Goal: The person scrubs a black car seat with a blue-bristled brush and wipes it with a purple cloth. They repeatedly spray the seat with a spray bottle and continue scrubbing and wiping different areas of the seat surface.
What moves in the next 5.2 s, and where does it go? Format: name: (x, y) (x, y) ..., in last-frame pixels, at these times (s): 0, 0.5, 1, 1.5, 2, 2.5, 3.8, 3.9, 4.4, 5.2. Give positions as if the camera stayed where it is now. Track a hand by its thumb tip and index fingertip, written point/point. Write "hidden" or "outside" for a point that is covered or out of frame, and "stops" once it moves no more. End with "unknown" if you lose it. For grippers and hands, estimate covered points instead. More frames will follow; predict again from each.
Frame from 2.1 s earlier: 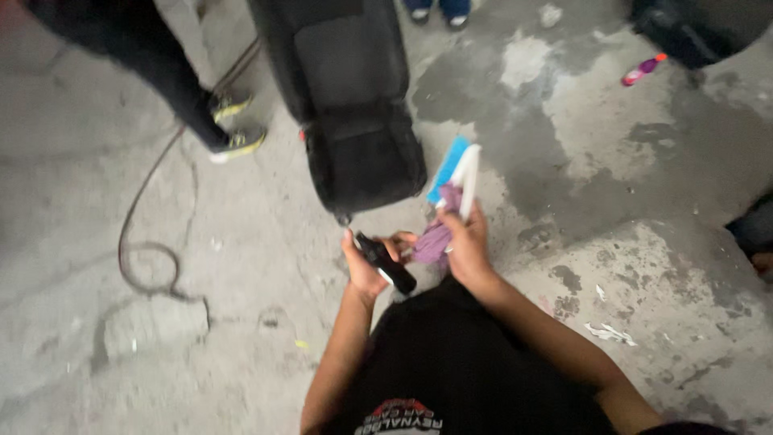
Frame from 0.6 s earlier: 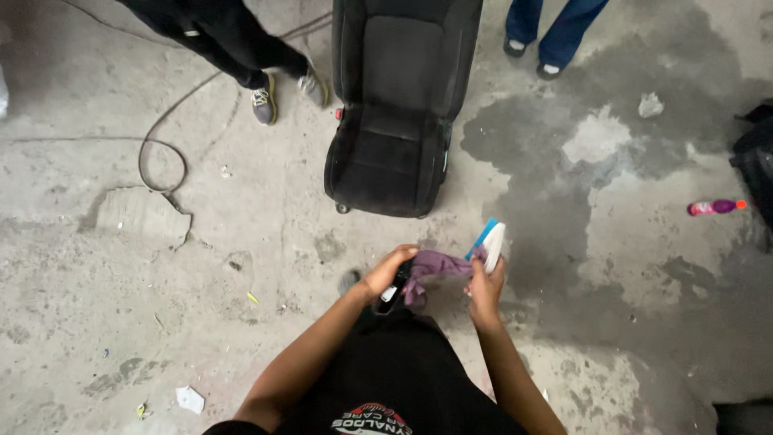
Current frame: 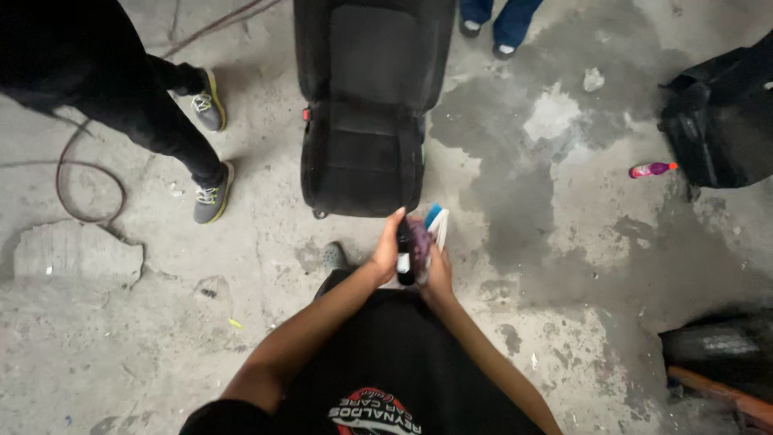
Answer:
white scrub brush with blue bristles: (436, 226) (453, 215) (415, 229) (437, 238) (466, 262) (434, 253) (373, 234) (377, 232) (375, 233) (390, 238)
purple cloth: (419, 243) (423, 222) (388, 245) (428, 254) (421, 265) (412, 254) (334, 225) (304, 226) (296, 237) (319, 279)
black spray bottle: (405, 254) (443, 231) (371, 256) (421, 268) (386, 274) (395, 273) (354, 269) (355, 265) (355, 270) (372, 269)
left hand: (402, 211)/(425, 222) (453, 244)/(448, 220) (342, 224)/(379, 228) (407, 232)/(425, 236) (364, 227)/(396, 243) (377, 237)/(398, 244) (322, 199)/(334, 209) (309, 195)/(316, 208) (278, 198)/(282, 207) (327, 264)/(329, 258)
right hand: (439, 241)/(428, 235) (438, 223)/(450, 230) (405, 237)/(403, 230) (430, 247)/(417, 242) (456, 268)/(452, 271) (429, 267)/(424, 261) (371, 251)/(368, 246) (374, 250)/(372, 245) (376, 251)/(375, 246) (386, 253)/(382, 250)

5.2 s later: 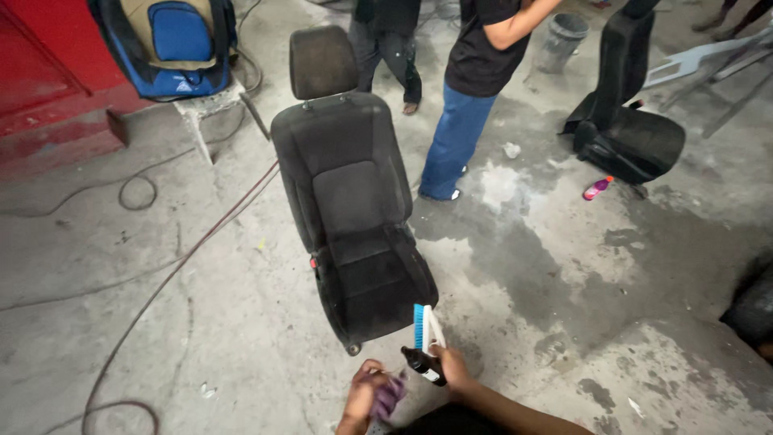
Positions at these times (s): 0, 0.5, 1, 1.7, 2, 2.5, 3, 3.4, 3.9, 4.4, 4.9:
white scrub brush with blue bristles: (426, 329) (423, 328) (425, 330) (417, 334) (418, 335) (409, 338) (401, 334) (402, 342) (408, 340) (447, 306) (485, 365)
purple cloth: (385, 395) (416, 400) (424, 397) (417, 396) (413, 403) (407, 406) (396, 387) (365, 393) (365, 394) (410, 366) (421, 403)
black spray bottle: (425, 365) (423, 368) (424, 368) (418, 371) (411, 374) (406, 375) (395, 360) (356, 370) (359, 367) (400, 344) (400, 398)
left hand: (386, 376)/(385, 371) (399, 356)/(425, 360) (395, 355)/(425, 358) (390, 355)/(424, 364) (375, 364)/(412, 368) (370, 368)/(407, 369) (362, 352)/(399, 354) (312, 376)/(354, 360) (309, 373)/(354, 358) (358, 346)/(399, 337) (376, 388)/(395, 381)
right hand: (430, 344)/(425, 343) (428, 346)/(424, 353) (428, 344)/(426, 353) (426, 346)/(419, 352) (426, 346)/(419, 347) (413, 347)/(409, 351) (401, 348)/(397, 345) (404, 354)/(402, 353) (410, 347)/(408, 348) (449, 319)/(447, 321) (495, 371)/(496, 373)

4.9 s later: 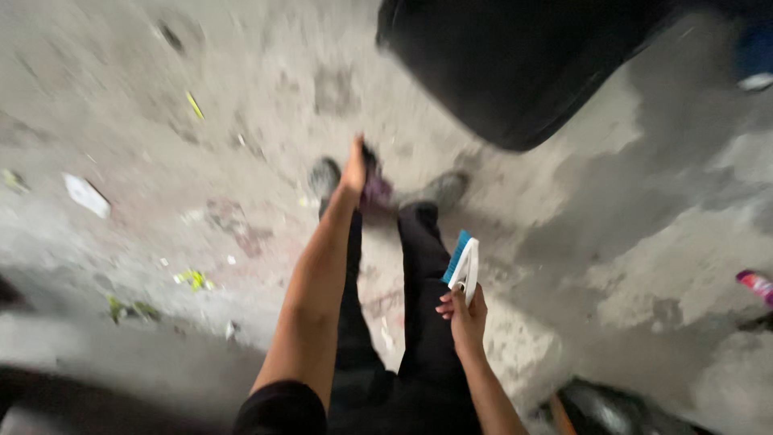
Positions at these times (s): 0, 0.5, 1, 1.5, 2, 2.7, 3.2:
white scrub brush with blue bristles: (463, 263) (432, 294) (434, 292) (436, 293) (444, 294) (477, 209) hidden
purple cloth: (377, 193) (395, 138) (410, 154) (421, 178) (440, 192) (426, 228) (421, 216)
black spray bottle: (368, 161) (391, 109) (407, 124) (424, 149) (442, 167) (412, 206) (409, 197)
left hand: (361, 120)/(388, 139) (380, 84)/(402, 107) (399, 105)/(411, 126) (419, 131)/(422, 151) (441, 152)/(440, 163) (397, 195)/(423, 201) (394, 191)/(412, 195)
right hand: (459, 284)/(457, 279) (429, 318)/(429, 315) (433, 315)/(433, 312) (435, 315)/(436, 309) (447, 317)/(447, 313) (479, 221)/(491, 206) (483, 53)/(467, 26)

